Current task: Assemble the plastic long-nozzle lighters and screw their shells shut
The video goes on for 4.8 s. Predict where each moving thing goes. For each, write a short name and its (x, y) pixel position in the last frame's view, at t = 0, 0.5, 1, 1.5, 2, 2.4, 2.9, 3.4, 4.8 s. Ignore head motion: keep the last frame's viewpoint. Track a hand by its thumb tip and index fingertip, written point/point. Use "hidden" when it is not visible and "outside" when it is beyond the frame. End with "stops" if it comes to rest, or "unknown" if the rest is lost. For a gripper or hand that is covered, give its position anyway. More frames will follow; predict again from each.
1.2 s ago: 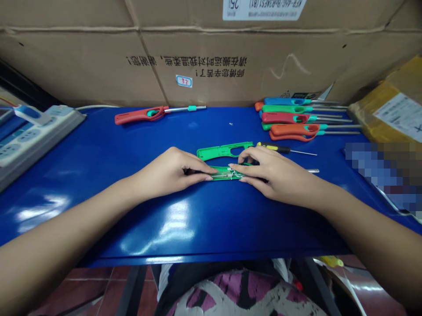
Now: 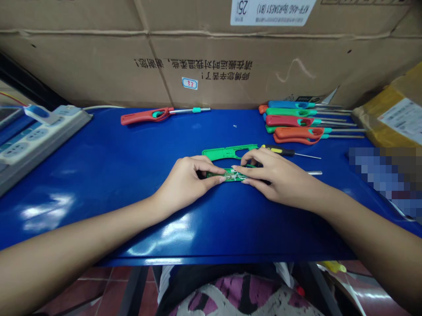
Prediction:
left hand: (225, 178)/(228, 172) (221, 178)/(225, 173) (222, 177)/(222, 173) (223, 178)/(225, 175) (223, 179)/(228, 175) (228, 185)/(230, 177) (233, 197)/(233, 184) (233, 194)/(234, 186) (225, 181)/(232, 176)
right hand: (245, 179)/(233, 173) (247, 179)/(235, 172) (248, 178)/(234, 171) (247, 176)/(236, 170) (247, 177)/(244, 177) (247, 171)/(246, 177) (245, 172)/(244, 175) (246, 171)/(245, 175) (248, 185)/(231, 176)

